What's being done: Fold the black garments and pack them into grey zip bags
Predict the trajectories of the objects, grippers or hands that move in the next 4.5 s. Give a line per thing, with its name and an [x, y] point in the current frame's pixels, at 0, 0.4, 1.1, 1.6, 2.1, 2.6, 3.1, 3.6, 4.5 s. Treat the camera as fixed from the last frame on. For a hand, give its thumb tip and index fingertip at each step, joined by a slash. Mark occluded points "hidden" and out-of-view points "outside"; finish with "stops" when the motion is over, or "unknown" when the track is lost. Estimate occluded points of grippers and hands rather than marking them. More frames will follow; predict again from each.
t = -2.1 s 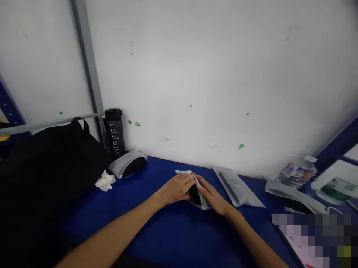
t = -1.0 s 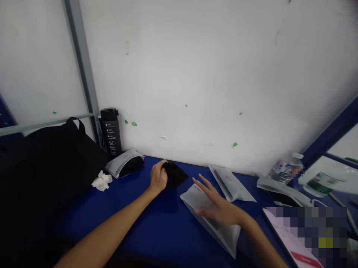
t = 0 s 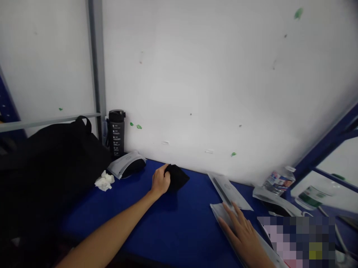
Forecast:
black garment: [177, 178] [182, 180] [185, 187] [188, 186] [189, 192] [185, 190] [180, 188] [180, 188] [183, 190]
left hand: [167, 172]/[173, 171] [174, 173]/[175, 175] [186, 176]/[184, 179] [185, 180]/[182, 178] [183, 182]/[181, 177] [172, 179]/[181, 178] [161, 179]/[166, 178] [169, 180]/[171, 179] [180, 197]/[168, 202]
right hand: [222, 224]/[222, 204] [204, 192]/[202, 182] [190, 180]/[192, 170] [187, 185]/[193, 171] [206, 190]/[198, 183] [201, 191]/[195, 189] [200, 191]/[195, 189] [190, 189]/[192, 193] [189, 190]/[193, 198]

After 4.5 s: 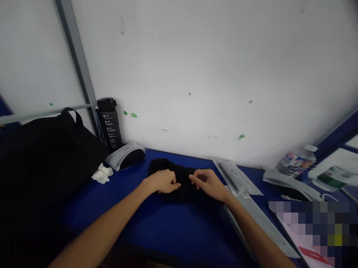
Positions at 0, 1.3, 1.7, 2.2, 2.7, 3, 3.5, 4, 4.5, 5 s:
black garment: [183, 179] [183, 182] [183, 182] [183, 181] [183, 201] [184, 201] [185, 201] [186, 199] [186, 196] [186, 201]
left hand: [181, 186]/[168, 192] [181, 179]/[181, 174] [181, 179]/[183, 171] [181, 180]/[183, 170] [182, 179]/[180, 178] [183, 179]/[183, 168] [179, 173]/[179, 171] [178, 170]/[176, 168] [176, 173]/[179, 170] [176, 182]/[174, 179]
right hand: [189, 178]/[194, 186] [185, 184]/[188, 189] [185, 182]/[187, 187] [185, 179]/[185, 168] [194, 175]/[193, 180] [188, 178]/[186, 169] [194, 177]/[191, 167] [199, 175]/[195, 172] [207, 178]/[202, 175] [211, 186]/[205, 182]

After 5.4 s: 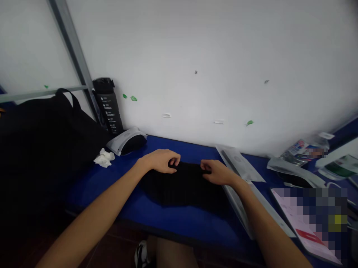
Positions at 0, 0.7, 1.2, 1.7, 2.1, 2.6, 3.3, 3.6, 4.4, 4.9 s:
black garment: [187, 186] [188, 176] [187, 173] [186, 171] [187, 171] [188, 171] [184, 160] stops
left hand: [175, 171]/[174, 167] [181, 169]/[176, 165] [182, 162]/[179, 160] [177, 158]/[180, 151] [177, 158]/[183, 155] [184, 163]/[181, 160] [178, 159]/[181, 151] [177, 158]/[178, 151] [177, 166]/[175, 159] [170, 168]/[175, 162]
right hand: [208, 175]/[206, 172] [200, 169]/[206, 169] [195, 166]/[195, 162] [198, 166]/[192, 155] [198, 163]/[194, 152] [201, 166]/[192, 155] [194, 165]/[191, 154] [194, 165]/[190, 153] [196, 182]/[192, 175] [198, 175]/[190, 170]

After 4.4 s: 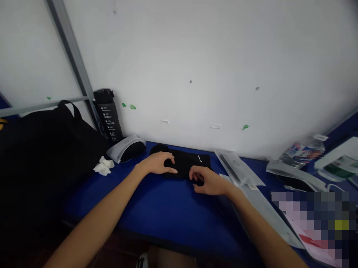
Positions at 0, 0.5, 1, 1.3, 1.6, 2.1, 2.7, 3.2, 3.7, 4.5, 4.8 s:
left hand: [177, 172]/[174, 165] [170, 175]/[175, 168] [178, 166]/[175, 163] [176, 160]/[178, 158] [175, 160]/[178, 161] [178, 162]/[179, 161] [178, 160]/[179, 161] [181, 163]/[184, 163] stops
right hand: [196, 188]/[192, 181] [198, 180]/[190, 176] [206, 170]/[198, 168] [203, 165]/[200, 166] [204, 165]/[202, 168] [204, 164]/[201, 166] [205, 161]/[202, 162] [200, 165]/[197, 164] [204, 162]/[201, 164] [204, 165]/[201, 166] [206, 167]/[202, 165]

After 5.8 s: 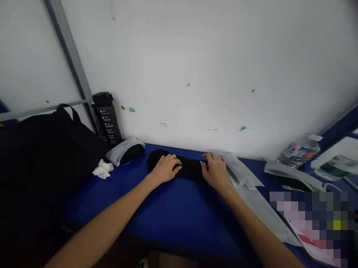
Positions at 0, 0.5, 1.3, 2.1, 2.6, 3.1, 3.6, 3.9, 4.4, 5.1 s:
left hand: [181, 166]/[182, 165] [181, 166]/[182, 165] [171, 156]/[162, 147] [173, 158]/[159, 149] [172, 161]/[168, 148] [170, 165]/[169, 143] [169, 160]/[167, 160] [175, 155]/[175, 152] [171, 160]/[169, 155] [182, 170]/[192, 159]
right hand: [204, 164]/[201, 158] [192, 171]/[188, 161] [194, 170]/[189, 162] [186, 175]/[180, 164] [185, 175]/[179, 166] [185, 176]/[180, 165] [185, 175]/[181, 165] [186, 175]/[180, 165] [184, 178]/[178, 166] [184, 180]/[179, 175]

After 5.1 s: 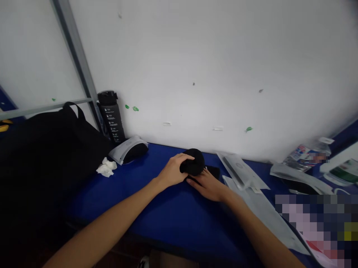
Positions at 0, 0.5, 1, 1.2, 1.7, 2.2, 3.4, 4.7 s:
black garment: [195, 165] [197, 167] [194, 167] [193, 167] [192, 163] [194, 162] [194, 166] [197, 174]
left hand: [185, 170]/[195, 160] [186, 174]/[198, 166] [197, 172]/[199, 166] [188, 165]/[185, 157] [186, 168]/[180, 157] [189, 167]/[191, 157] [182, 174]/[195, 154] [200, 180]/[200, 163]
right hand: [188, 180]/[182, 175] [209, 164]/[202, 166] [202, 172]/[199, 175] [202, 173]/[198, 176] [201, 174]/[194, 176] [191, 178]/[186, 182] [189, 182]/[183, 176] [205, 163]/[201, 168]

